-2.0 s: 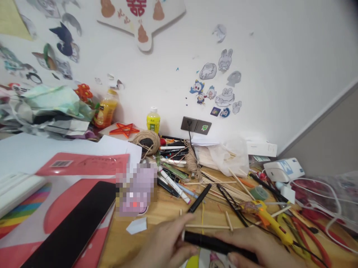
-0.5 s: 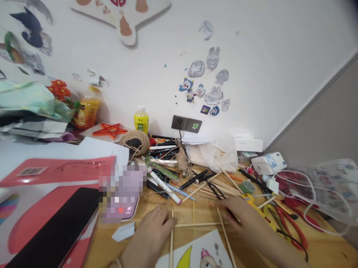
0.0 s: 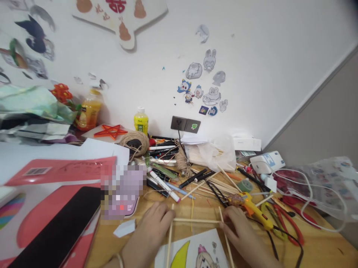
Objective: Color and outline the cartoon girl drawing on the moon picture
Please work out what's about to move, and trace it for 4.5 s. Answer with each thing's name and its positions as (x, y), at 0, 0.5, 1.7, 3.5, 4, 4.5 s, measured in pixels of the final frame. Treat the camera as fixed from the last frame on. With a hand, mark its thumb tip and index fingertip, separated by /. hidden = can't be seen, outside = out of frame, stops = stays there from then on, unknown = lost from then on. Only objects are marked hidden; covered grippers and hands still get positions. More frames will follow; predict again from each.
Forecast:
square wooden stick frame: (198, 244) (208, 225) (203, 194) (198, 193) (199, 193) (203, 190)
left hand: (166, 221)/(176, 220) (175, 214)/(177, 224) (181, 225)/(169, 238) unknown
right hand: (223, 221)/(224, 226) (235, 195)/(240, 206) (228, 222)/(228, 230) (229, 224)/(227, 231) (232, 225)/(226, 230) (234, 223)/(229, 231)

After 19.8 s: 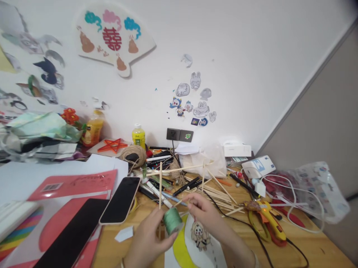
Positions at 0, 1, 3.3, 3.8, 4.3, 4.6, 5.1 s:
square wooden stick frame: (182, 190) (186, 195) hidden (189, 189) (193, 185) (193, 185) (182, 196)
green tape roll: (173, 221) (174, 212) (239, 186) stops
left hand: (173, 230)/(171, 216) (172, 221)/(173, 226) unknown
right hand: (187, 206)/(181, 204) (177, 225)/(171, 227) (235, 179)/(234, 180) (207, 207)/(206, 213) (207, 205)/(206, 213) (208, 205)/(208, 215) (206, 213)/(203, 216)

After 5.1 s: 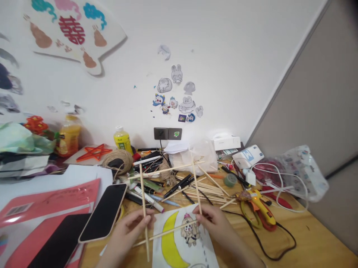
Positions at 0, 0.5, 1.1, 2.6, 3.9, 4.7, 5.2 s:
square wooden stick frame: (171, 199) (145, 182) (147, 183) (149, 186) (145, 183) (140, 179) (153, 180)
paper drawing of girl and yellow moon: (182, 242) (184, 242) (201, 234) (198, 233) (193, 227) stops
thin black pencil: (189, 199) (189, 199) (214, 197) (205, 200) (215, 192) (211, 202) (218, 206)
left hand: (151, 214)/(152, 210) (127, 207)/(128, 205) (129, 206)/(131, 205) (135, 208)/(134, 210) (132, 206)/(131, 206) (127, 204)/(127, 203) (138, 199)/(128, 185)
right hand: (197, 212)/(194, 216) (202, 212)/(197, 211) (213, 196)/(210, 200) (202, 207)/(208, 206) (203, 203)/(208, 205) (202, 206)/(203, 209) (201, 223)/(207, 225)

